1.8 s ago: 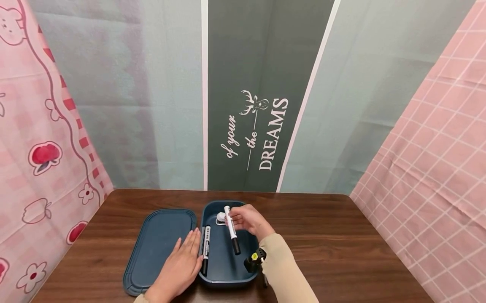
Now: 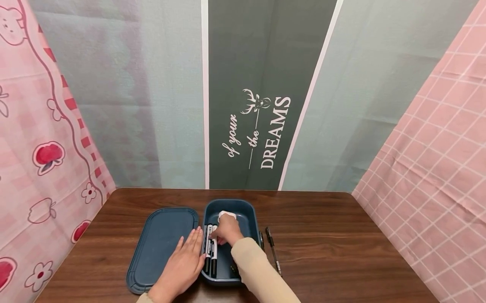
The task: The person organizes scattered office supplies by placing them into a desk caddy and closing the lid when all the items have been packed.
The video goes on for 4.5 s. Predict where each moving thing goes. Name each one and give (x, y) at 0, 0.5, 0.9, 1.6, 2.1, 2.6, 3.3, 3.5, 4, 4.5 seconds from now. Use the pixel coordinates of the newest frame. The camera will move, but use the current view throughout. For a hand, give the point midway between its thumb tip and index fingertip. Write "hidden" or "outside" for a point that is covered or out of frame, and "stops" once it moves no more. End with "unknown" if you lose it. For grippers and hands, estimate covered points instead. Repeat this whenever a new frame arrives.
right hand: (217, 239) (216, 240) (216, 239) (218, 238) (215, 229) (220, 216) (243, 205) (255, 206) (265, 215) (272, 226)

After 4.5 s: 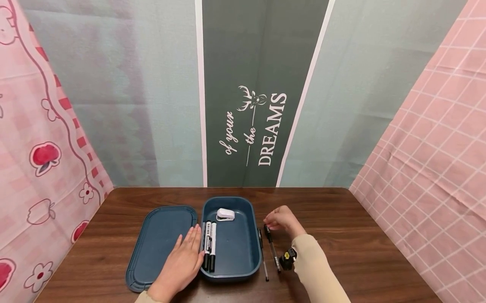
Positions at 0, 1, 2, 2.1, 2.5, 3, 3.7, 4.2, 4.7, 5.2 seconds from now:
right hand: (270, 222) (272, 235) (275, 233) (275, 233) (277, 231) stops

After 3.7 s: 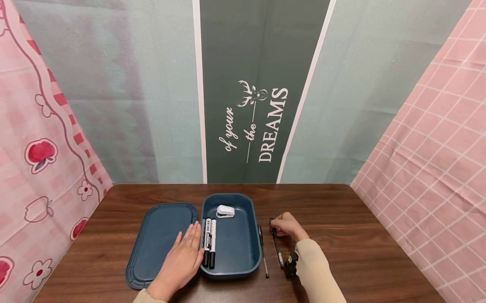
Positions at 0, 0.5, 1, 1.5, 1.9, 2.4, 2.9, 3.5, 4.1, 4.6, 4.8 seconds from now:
clear pen with black cap: (276, 242) (277, 242) (276, 242) (276, 241) (278, 236) (281, 232) (277, 228) (269, 223) (251, 220) (232, 225) (230, 232)
right hand: (280, 229) (279, 228) (278, 227) (278, 226) (281, 221) (287, 219) (281, 216) (272, 211) (255, 205) (234, 208) (231, 214)

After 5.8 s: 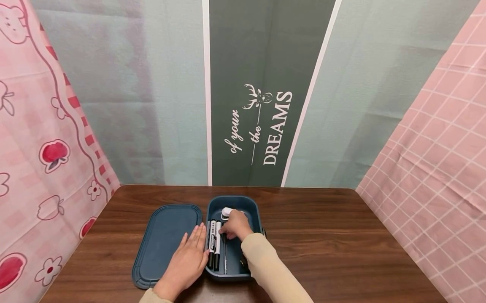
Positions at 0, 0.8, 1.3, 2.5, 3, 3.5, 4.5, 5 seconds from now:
clear pen with black cap: (265, 233) (265, 233) (265, 233) (265, 233) (265, 233) (265, 233) (268, 254) (270, 253)
right hand: (226, 234) (225, 233) (226, 232) (227, 210) (251, 201) (267, 210) (273, 236) (274, 236)

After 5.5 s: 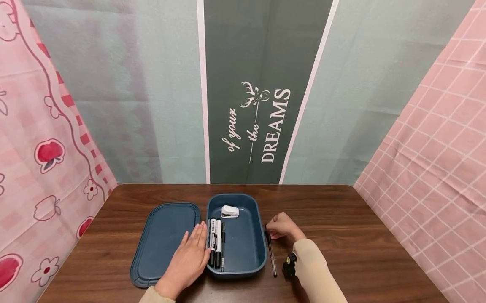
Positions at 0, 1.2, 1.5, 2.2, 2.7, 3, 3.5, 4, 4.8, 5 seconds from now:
clear pen with black cap: (271, 250) (273, 246) (275, 243) (276, 233) (269, 230) (261, 227) (237, 230) (231, 242) (227, 248) (225, 249)
right hand: (273, 233) (275, 229) (277, 225) (282, 216) (275, 211) (266, 208) (243, 210) (234, 224) (232, 230) (231, 227)

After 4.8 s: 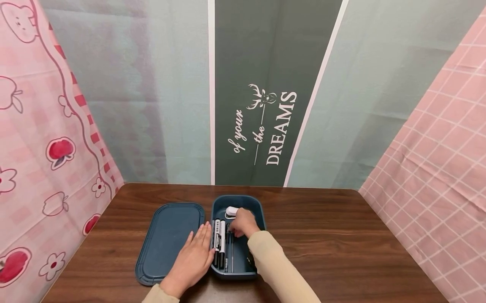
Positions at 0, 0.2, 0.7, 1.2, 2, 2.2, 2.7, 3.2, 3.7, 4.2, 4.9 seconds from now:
clear pen with black cap: (232, 248) (230, 249) (221, 251) stops
blue plastic lid: (172, 243) (172, 243) (172, 243) (172, 243) (172, 243) (168, 242) (164, 244) (165, 243) (162, 245) (161, 245) (155, 243)
right hand: (236, 231) (235, 228) (239, 216) (198, 255) (185, 269) (188, 271) (185, 272) (188, 271) (187, 274) (187, 273) (183, 261)

